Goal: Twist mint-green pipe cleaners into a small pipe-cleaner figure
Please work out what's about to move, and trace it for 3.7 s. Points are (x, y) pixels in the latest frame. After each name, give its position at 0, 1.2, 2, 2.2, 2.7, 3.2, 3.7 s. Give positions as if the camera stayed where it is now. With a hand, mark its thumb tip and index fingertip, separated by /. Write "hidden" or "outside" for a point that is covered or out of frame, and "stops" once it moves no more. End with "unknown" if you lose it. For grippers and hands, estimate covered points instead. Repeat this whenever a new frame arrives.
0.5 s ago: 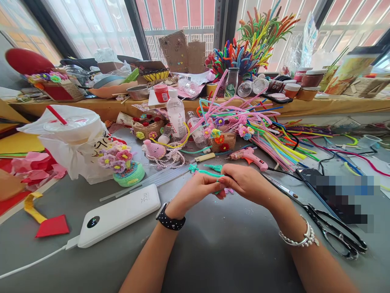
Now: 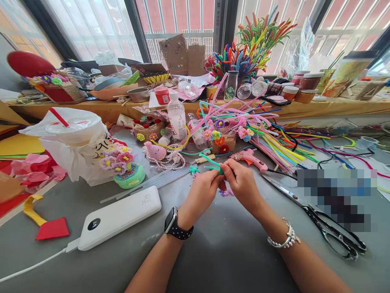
mint-green pipe cleaners: (217, 167) (220, 169) (212, 173) (211, 174) (212, 172) (214, 166) (221, 172)
left hand: (224, 176)/(224, 189) (223, 171)/(227, 168) (227, 175)/(226, 171) (226, 176)/(224, 173) (223, 171)/(223, 171) (221, 169)/(222, 177) (229, 179)/(225, 193)
right hand: (222, 165)/(224, 177) (229, 166)/(229, 175) (225, 171)/(227, 175) (227, 170)/(229, 178) (228, 166)/(231, 177) (230, 165)/(231, 174) (224, 174)/(233, 184)

